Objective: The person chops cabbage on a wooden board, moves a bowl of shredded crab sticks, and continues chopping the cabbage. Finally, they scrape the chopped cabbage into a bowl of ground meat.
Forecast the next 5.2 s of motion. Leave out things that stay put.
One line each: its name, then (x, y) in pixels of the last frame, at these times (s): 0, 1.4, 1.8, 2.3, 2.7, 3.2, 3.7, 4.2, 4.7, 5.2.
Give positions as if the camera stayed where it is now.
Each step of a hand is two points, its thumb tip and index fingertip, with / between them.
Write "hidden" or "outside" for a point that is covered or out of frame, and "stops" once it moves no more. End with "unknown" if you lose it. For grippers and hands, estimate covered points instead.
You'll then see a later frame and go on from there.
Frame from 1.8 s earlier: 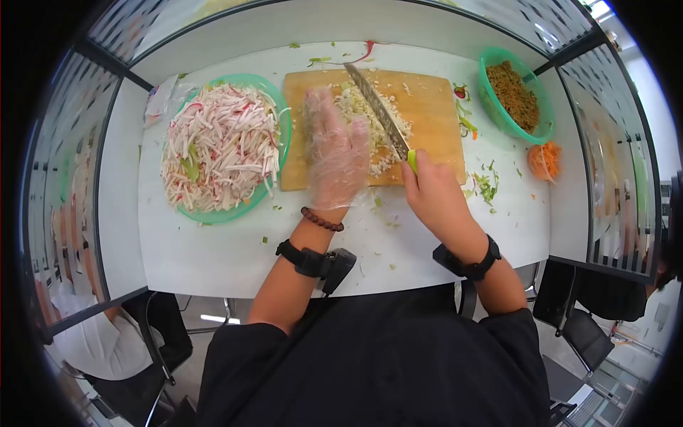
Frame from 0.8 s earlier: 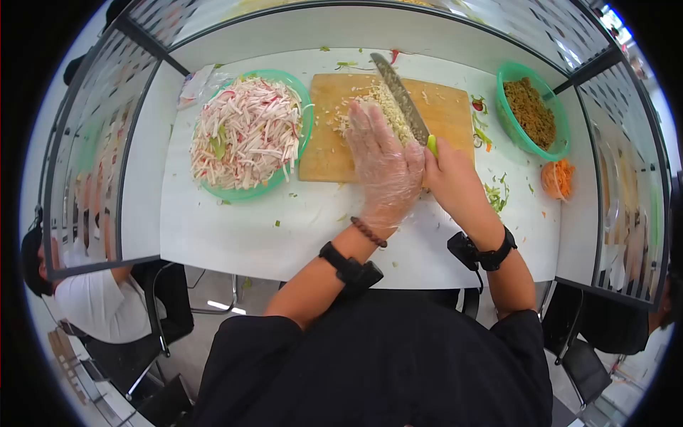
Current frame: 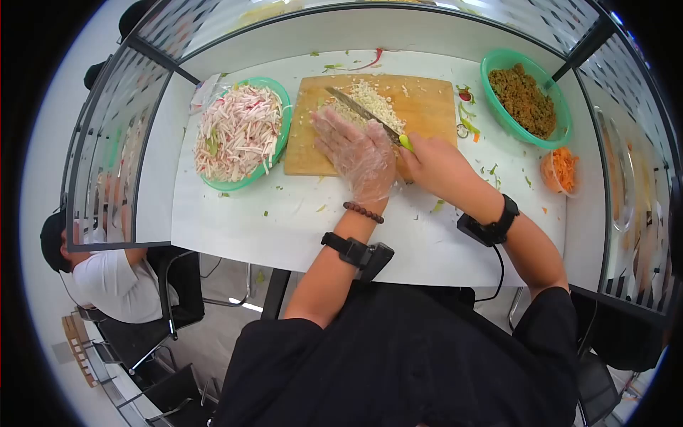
kitchen knife with green handle: (384, 127) (400, 121) (453, 139) (388, 140) (381, 166) (396, 141) (413, 156) (413, 172) (418, 197) (434, 212)
pile of chopped cabbage: (367, 110) (363, 115) (351, 125) (332, 126) (311, 124) (318, 117) (330, 108) stops
left hand: (375, 125)/(326, 111) (373, 124)/(328, 108) (298, 117)/(295, 96) (260, 140)/(284, 106) (246, 166)/(268, 137) (277, 168)/(285, 149) (372, 208)/(402, 178) (371, 191)/(412, 181) (357, 153)/(399, 142) (342, 123)/(362, 94)
right hand: (403, 151)/(416, 153) (417, 144)/(432, 149) (458, 158)/(453, 170) (393, 168)/(406, 175) (408, 183)/(422, 178) (416, 156)/(434, 161) (419, 184)/(410, 191) (421, 204)/(412, 211) (426, 228)/(421, 234) (441, 248)/(436, 255)

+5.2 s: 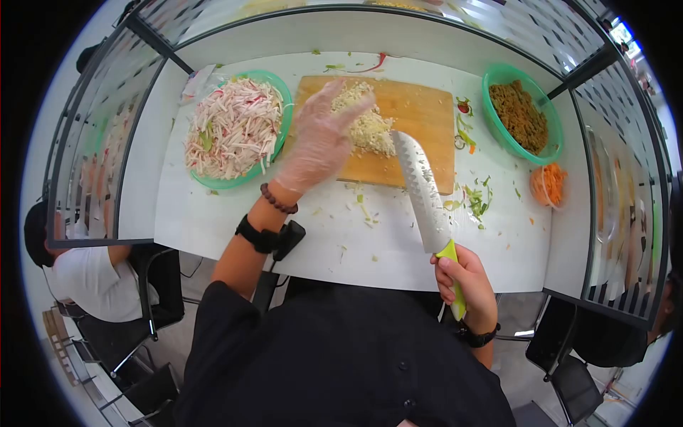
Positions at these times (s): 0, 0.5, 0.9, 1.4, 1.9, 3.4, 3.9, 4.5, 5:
kitchen knife with green handle: (434, 222) (407, 204) (440, 189) (429, 178) (420, 183) (430, 206) (456, 187) (453, 190) (358, 184)
left hand: (347, 128)/(371, 100) (321, 117)/(380, 117) (308, 123)/(365, 118) (387, 217)/(392, 200) (408, 251)/(387, 237) (325, 114)/(324, 131) (329, 116)/(329, 129) (314, 144)/(338, 144) (288, 172)/(298, 164)
right hand: (441, 257)/(434, 263) (418, 236)/(429, 240) (440, 219)/(436, 226) (438, 222)/(447, 212) (435, 233)/(444, 230) (458, 240)/(461, 242) (470, 226)/(475, 231) (461, 229)/(469, 228) (381, 213)/(381, 196)

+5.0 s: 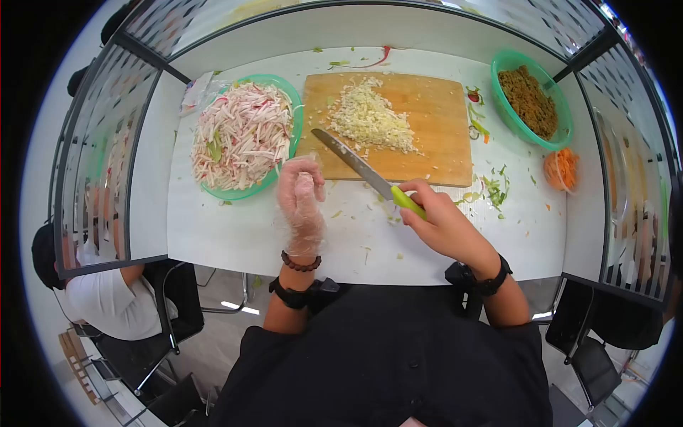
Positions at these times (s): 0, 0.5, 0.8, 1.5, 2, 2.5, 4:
kitchen knife with green handle: (378, 183) (359, 159) (377, 148) (444, 100) (420, 87) (434, 96) (431, 167)
pile of chopped cabbage: (369, 117) (369, 117) (385, 116) (377, 118) stops
left hand: (305, 176)/(314, 167) (306, 175)/(316, 169) (312, 173)/(318, 167) (316, 176)/(325, 171) (322, 174)/(329, 173) (323, 174)/(331, 170) (364, 160)/(362, 146)
right hand: (404, 211)/(402, 193) (380, 189)/(382, 172) (385, 181)/(393, 165) (458, 127)/(465, 122) (442, 111)/(446, 101) (455, 118)/(464, 116) (434, 194)/(429, 184)

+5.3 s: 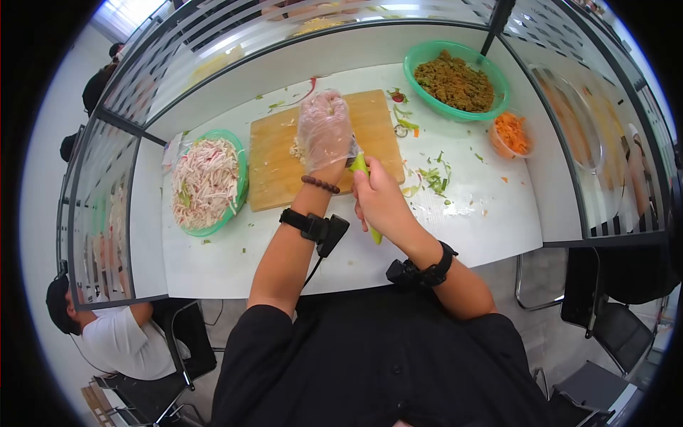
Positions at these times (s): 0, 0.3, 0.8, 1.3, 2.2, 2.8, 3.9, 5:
kitchen knife with green handle: (353, 149) (427, 96) (535, 112) (416, 141) (350, 152) (351, 172) (489, 115) (464, 112)
pile of chopped cabbage: (330, 130) (400, 64) (462, 86) stops
left hand: (338, 99)/(336, 98) (415, 40)/(409, 36) (464, 59)/(465, 38) (295, 79)/(320, 75) (278, 135)/(294, 125) (304, 135)/(303, 125) (424, 33)/(443, 44) (430, 26)/(451, 38)
right hand: (356, 173)/(353, 166) (424, 119)/(420, 113) (539, 134)/(532, 128) (426, 168)/(422, 156) (366, 180)/(365, 160) (360, 198)/(360, 193) (489, 147)/(487, 137) (472, 141)/(464, 135)

